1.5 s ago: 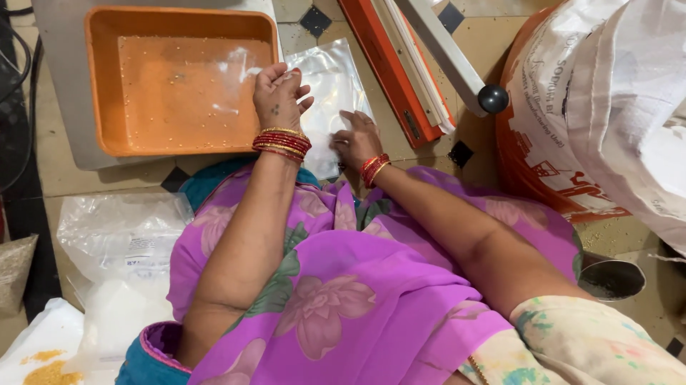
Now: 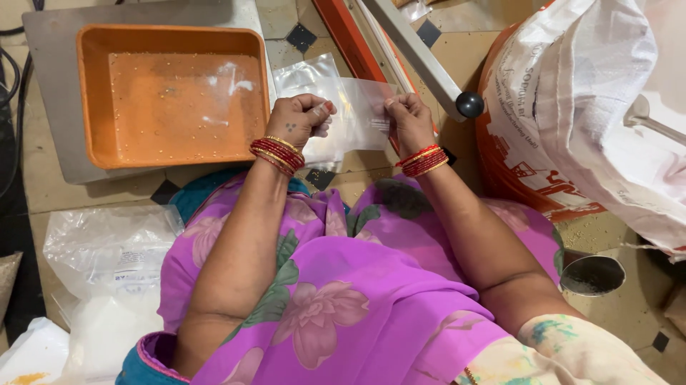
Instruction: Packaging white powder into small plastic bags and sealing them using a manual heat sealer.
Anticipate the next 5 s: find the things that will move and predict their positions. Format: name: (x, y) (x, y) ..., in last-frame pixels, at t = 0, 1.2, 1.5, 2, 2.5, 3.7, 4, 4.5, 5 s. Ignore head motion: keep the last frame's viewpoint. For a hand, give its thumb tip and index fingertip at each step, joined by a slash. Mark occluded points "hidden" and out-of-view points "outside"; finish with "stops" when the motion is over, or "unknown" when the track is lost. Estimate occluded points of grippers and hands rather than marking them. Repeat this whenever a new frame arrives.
small clear plastic bag: (359, 112) (379, 102) (378, 120) (391, 161) (384, 130) (444, 92) (645, 66) (627, 40) (616, 24)
long metal spoon: (656, 124) (656, 124) (656, 124) (656, 124) (656, 124) (614, 127) (576, 113) (630, 103) (673, 130)
left hand: (327, 104)/(330, 109) (372, 141)/(361, 114) (377, 140)/(370, 115) (372, 149)/(370, 132) (356, 147)/(374, 131) (431, 116)/(437, 72) (593, 86)/(652, 62) (623, 56)/(675, 25) (600, 62)/(603, 63)
right hand: (389, 100)/(390, 102) (368, 114)/(376, 113) (380, 116)/(385, 101) (398, 147)/(418, 120) (563, 287)/(590, 274) (666, 147)/(660, 151) (593, 134)/(597, 125) (681, 133)/(679, 124) outside

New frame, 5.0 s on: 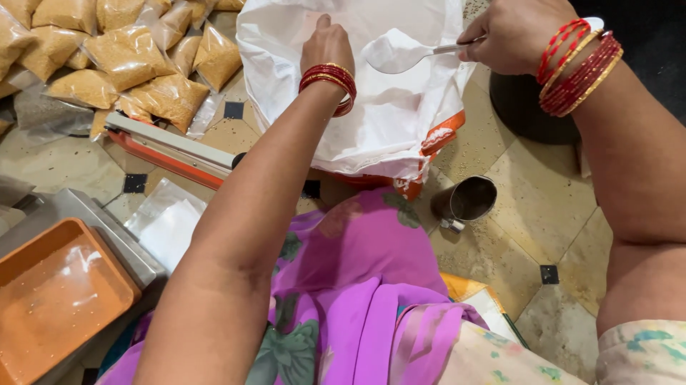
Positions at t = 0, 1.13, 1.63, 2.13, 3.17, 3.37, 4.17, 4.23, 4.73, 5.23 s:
small clear plastic bag: (317, 21) (329, 29) (315, 22) (316, 21) (317, 19) (314, 16) (296, 33) (294, 35) (278, 49) (108, 207)
long metal spoon: (427, 50) hidden hidden (381, 39) (387, 28) (388, 25) outside (381, 7) (399, 73) (399, 73)
left hand: (333, 48)/(338, 46) (357, 69)/(359, 52) (345, 59)/(344, 48) (340, 32)/(339, 16) (333, 57)/(330, 37) (337, 54)/(333, 36) (337, 3)/outside outside outside (103, 143)/(102, 154)
right hand: (464, 54)/(464, 42) (389, 44)/(393, 41) (401, 29)/(398, 21) (401, 29)/(405, 23) unknown

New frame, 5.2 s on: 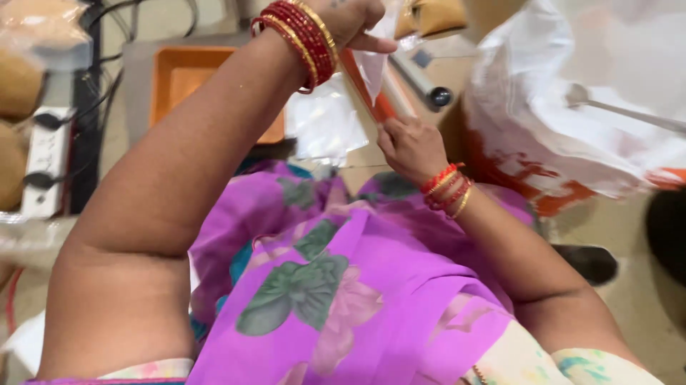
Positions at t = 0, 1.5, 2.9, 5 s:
small clear plastic bag: (375, 56) (277, 98) stops
long metal spoon: (622, 110) (603, 118) (490, 75) hidden
left hand: (379, 11)/(370, 19) (210, 228)/(198, 248) (252, 224)/(232, 222) (291, 147)/(276, 117)
right hand: (381, 128)/(391, 135) (602, 130)/(622, 131) (545, 91)/(544, 77) (556, 93)/(573, 72)

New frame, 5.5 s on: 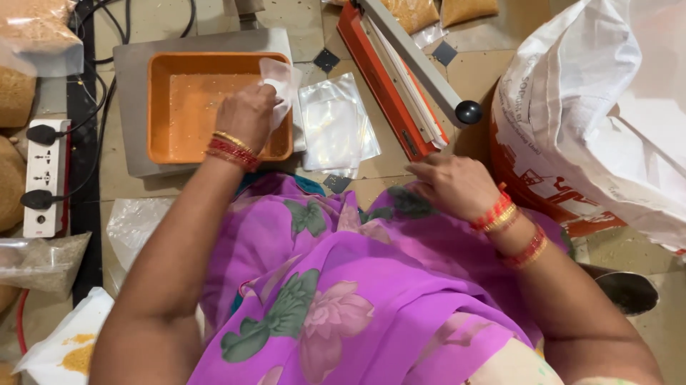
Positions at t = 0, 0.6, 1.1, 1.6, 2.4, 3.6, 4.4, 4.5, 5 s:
small clear plastic bag: (278, 91) (380, 135) (388, 140) (384, 135) (385, 111) (387, 94) (388, 101) stops
grey heat sealer lever with black knob: (413, 56) (413, 56) (413, 56) (413, 56) (413, 56) (388, 52) (389, 52) (389, 53) (407, 57)
left hand: (281, 104)/(271, 102) (356, 136)/(351, 138) (376, 141)/(376, 135) (373, 129)/(371, 114) (381, 114)/(375, 113) (369, 89)/(371, 100) (372, 103)/(371, 107) (374, 106)/(371, 108) (383, 111)/(378, 111)
right hand: (412, 187)/(409, 165) (397, 148)/(404, 142) (407, 145)/(408, 143) (397, 143)/(402, 138) (415, 102)/(406, 108) (424, 90)/(431, 94) (429, 87)/(432, 100) (429, 87)/(431, 100) (475, 59)/(450, 69)

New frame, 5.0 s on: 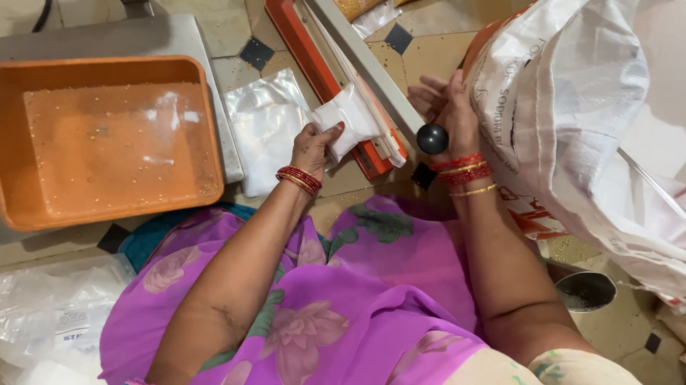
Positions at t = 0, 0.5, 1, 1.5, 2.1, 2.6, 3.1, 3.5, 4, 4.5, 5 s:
small clear plastic bag: (346, 120) (342, 114) (332, 143) (322, 196) hidden hidden hidden hidden hidden hidden hidden
small clear plastic bag: hidden hidden hidden hidden (288, 133) (303, 145) (309, 151) (242, 92) (196, 95) (202, 89) (180, 92)
thin bunch of clear plastic bags: hidden hidden hidden hidden hidden (302, 150) (324, 173) (292, 151) (311, 151) (325, 153) (318, 154)
left hand: (340, 124)/(333, 121) (335, 127)/(329, 117) (319, 155)/(310, 139) (253, 130)/(250, 131) (198, 92)/(190, 85) (216, 101)/(209, 93) (303, 141)/(290, 119) (194, 90)/(186, 100) (133, 85)/(137, 109) (141, 83)/(154, 95) (104, 80)/(131, 120)
right hand: (451, 76)/(420, 82) (349, 155)/(354, 127) (341, 163)/(337, 147) (325, 179)/(320, 173) (288, 158)/(295, 111) (326, 148)/(332, 120) (329, 162)/(331, 149) (311, 158)/(328, 141) (317, 163)/(331, 148) (330, 161)/(336, 150) (324, 172)/(334, 143)

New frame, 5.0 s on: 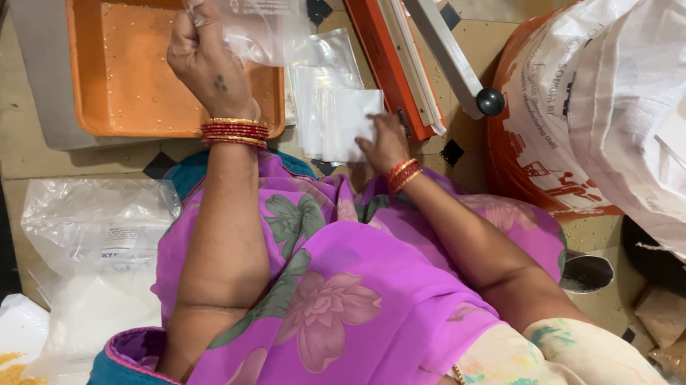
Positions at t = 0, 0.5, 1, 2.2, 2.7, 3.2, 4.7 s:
long metal spoon: outside outside outside (671, 121) (658, 104) (648, 93) outside
small clear plastic bag: (263, 30) (303, 57) (374, 157) (361, 73) (365, 72) (416, 82) hidden
left hand: (196, 2)/(210, 50) (300, 31)/(296, 54) (379, 162)/(372, 158) (371, 112)/(363, 83) (364, 110)/(367, 63) (389, 123)/(382, 40) (673, 48)/(652, 60)
right hand: (361, 142)/(375, 115) (470, 230)/(473, 212) outside (633, 166)/(654, 167) unknown

